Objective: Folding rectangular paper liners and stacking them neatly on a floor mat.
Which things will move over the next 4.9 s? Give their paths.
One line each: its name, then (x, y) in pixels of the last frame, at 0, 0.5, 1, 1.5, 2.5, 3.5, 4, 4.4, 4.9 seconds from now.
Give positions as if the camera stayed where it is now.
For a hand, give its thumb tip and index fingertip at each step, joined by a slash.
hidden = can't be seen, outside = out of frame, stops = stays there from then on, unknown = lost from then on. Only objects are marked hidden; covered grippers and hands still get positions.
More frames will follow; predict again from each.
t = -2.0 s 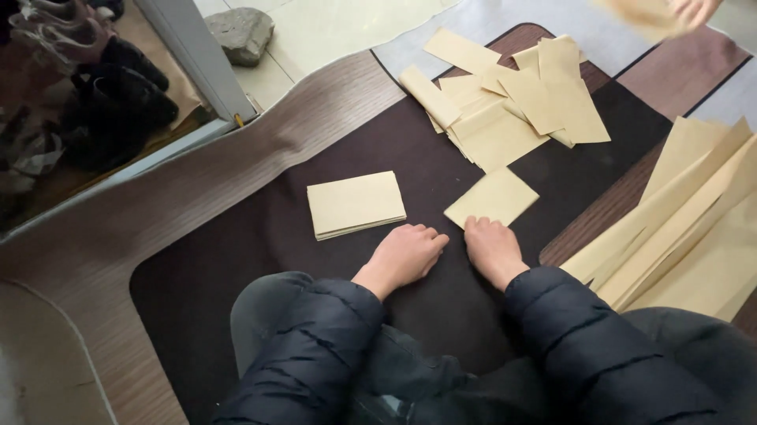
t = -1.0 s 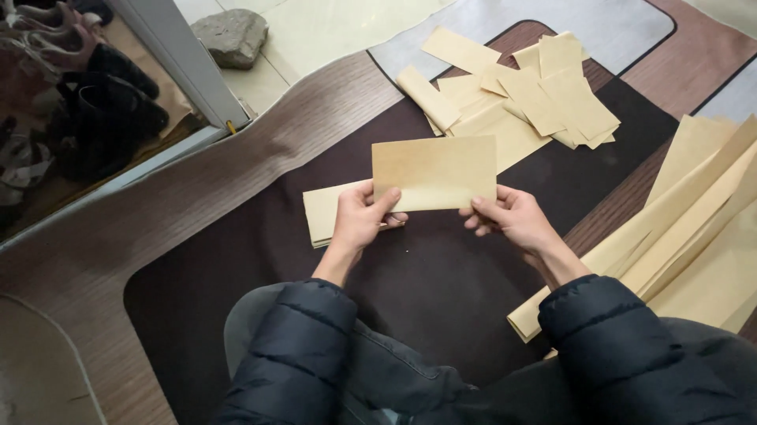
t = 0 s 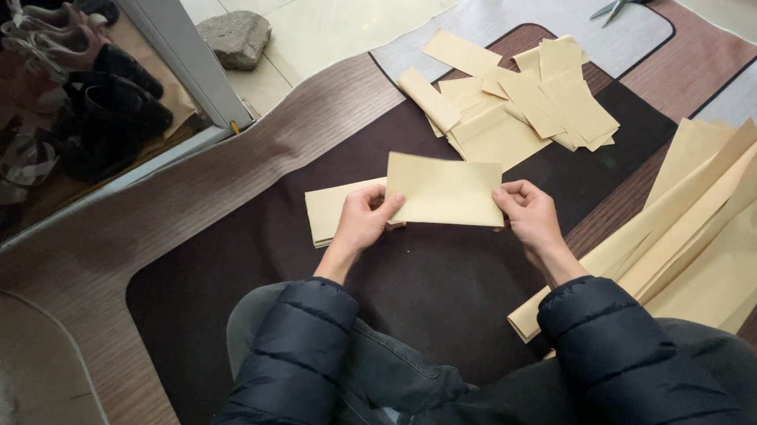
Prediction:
tan rectangular paper liner: (445, 191) (373, 185) (321, 183) (320, 183) (320, 174) (356, 198) stops
tan rectangular paper liner: (505, 141) (505, 141) (505, 141) (505, 141) (505, 141) (505, 141) (512, 179) (495, 213) (467, 197)
tan rectangular paper liner: hidden hidden hidden hidden hidden (481, 121) (485, 137) (471, 160) (471, 160)
left hand: (402, 196)/(398, 198) (326, 194)/(322, 198) (306, 195)/(298, 200) (317, 209)/(304, 217) (363, 241)/(364, 176) (431, 259)/(445, 242) (432, 261)/(438, 249) (429, 253)/(434, 243) (435, 210)/(414, 182)
right hand: (497, 191)/(498, 192) (437, 179)/(441, 180) (393, 185)/(398, 185) (390, 197)/(402, 203) (392, 199)/(403, 199) (489, 205)/(497, 178) (475, 214)/(486, 187) (471, 246)/(469, 231) (506, 190)/(507, 173)

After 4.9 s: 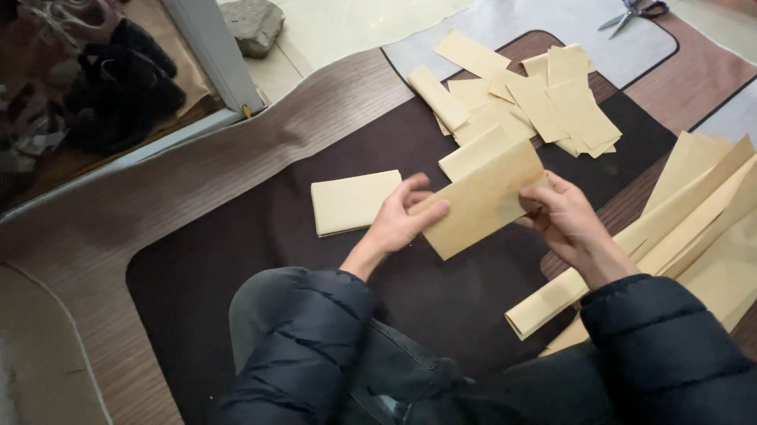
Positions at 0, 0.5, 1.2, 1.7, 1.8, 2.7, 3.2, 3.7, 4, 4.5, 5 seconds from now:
tan rectangular paper liner: (479, 198) (497, 296) (463, 334) (465, 247) (467, 244) (452, 238) (423, 220) (367, 186) (356, 191) stops
left hand: (447, 210)/(426, 181) (458, 249)/(454, 238) (450, 319)/(428, 316) (459, 227)/(468, 234) (453, 225)/(457, 219) (414, 213)/(418, 206) (381, 202)/(379, 186) (332, 196)/(320, 205) (326, 206)/(313, 210) (333, 209)/(316, 208) (331, 208)/(307, 202)
right hand: (519, 193)/(521, 177) (485, 215)/(485, 221) (480, 279)/(490, 283) (451, 260)/(452, 223) (475, 239)/(465, 226) (496, 213)/(489, 207) (474, 215)/(473, 214) (410, 187)/(424, 196) (396, 193)/(412, 202) (398, 203)/(415, 211) (396, 201)/(412, 201)

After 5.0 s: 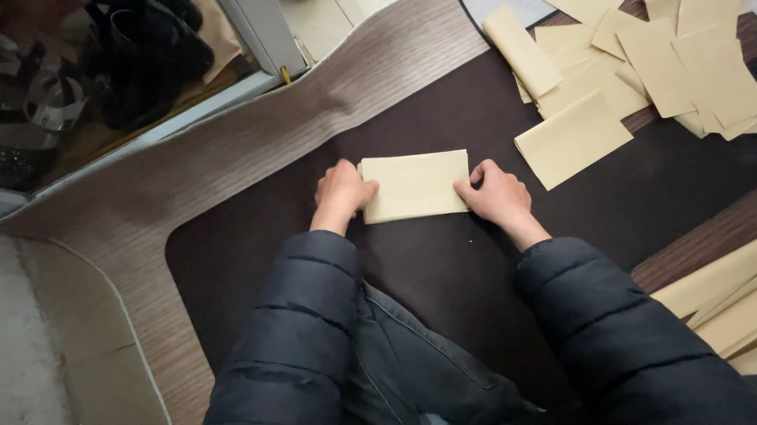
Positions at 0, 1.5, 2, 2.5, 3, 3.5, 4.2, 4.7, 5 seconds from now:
tan rectangular paper liner: (415, 187) (461, 229) (461, 229) (461, 229) (461, 229) (461, 229) (461, 229) (461, 229) hidden
tan rectangular paper liner: hidden (641, 203) (596, 230) (601, 290) (580, 292) (588, 273) (572, 277) (546, 224) (478, 193)
left hand: (377, 189)/(350, 178) (506, 249)/(509, 236) (518, 203)/(513, 176) (539, 221)/(553, 215) (527, 222)/(530, 208) (515, 211)/(517, 196) (504, 230)/(502, 207) (462, 188)/(452, 185) (406, 168)/(394, 174)
right hand: (456, 187)/(474, 186) (621, 208)/(626, 204) (515, 277)/(514, 261) (579, 242)/(572, 242) (581, 242)/(568, 236) (619, 220)/(608, 200) (596, 221)/(587, 204) (590, 211)/(585, 212) (532, 179)/(533, 179)

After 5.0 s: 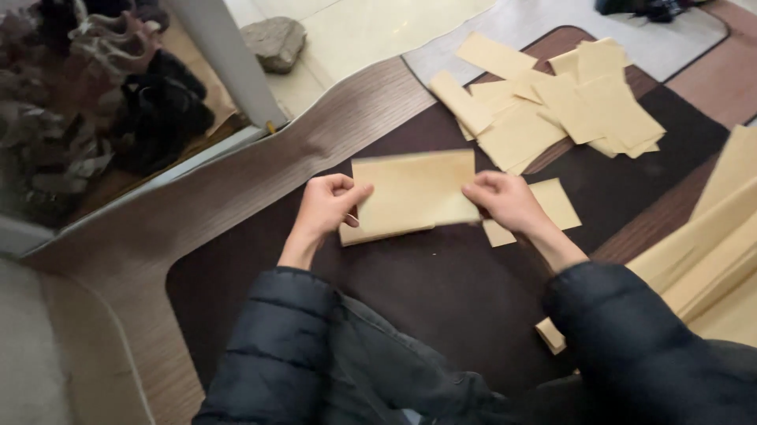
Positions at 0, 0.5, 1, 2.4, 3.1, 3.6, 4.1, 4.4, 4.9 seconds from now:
tan rectangular paper liner: (415, 191) (377, 211) (377, 204) stops
tan rectangular paper liner: (542, 209) (542, 209) (542, 209) (517, 204) (511, 194) (496, 224) (484, 261) (477, 264) (477, 259)
left hand: (367, 187)/(360, 195) (342, 229)/(336, 238) (343, 228)/(339, 232) (382, 222)/(382, 218) (461, 234)/(467, 212) (460, 223)/(462, 224) (467, 247)/(465, 244) (453, 242)/(460, 241) (451, 238)/(458, 236)
right hand: (468, 188)/(470, 190) (418, 216)/(432, 223) (419, 207)/(432, 214) (501, 253)/(502, 215) (544, 205)/(548, 202) (531, 219)/(536, 215) (502, 245)/(495, 243) (512, 238)/(506, 234) (515, 225)/(506, 217)

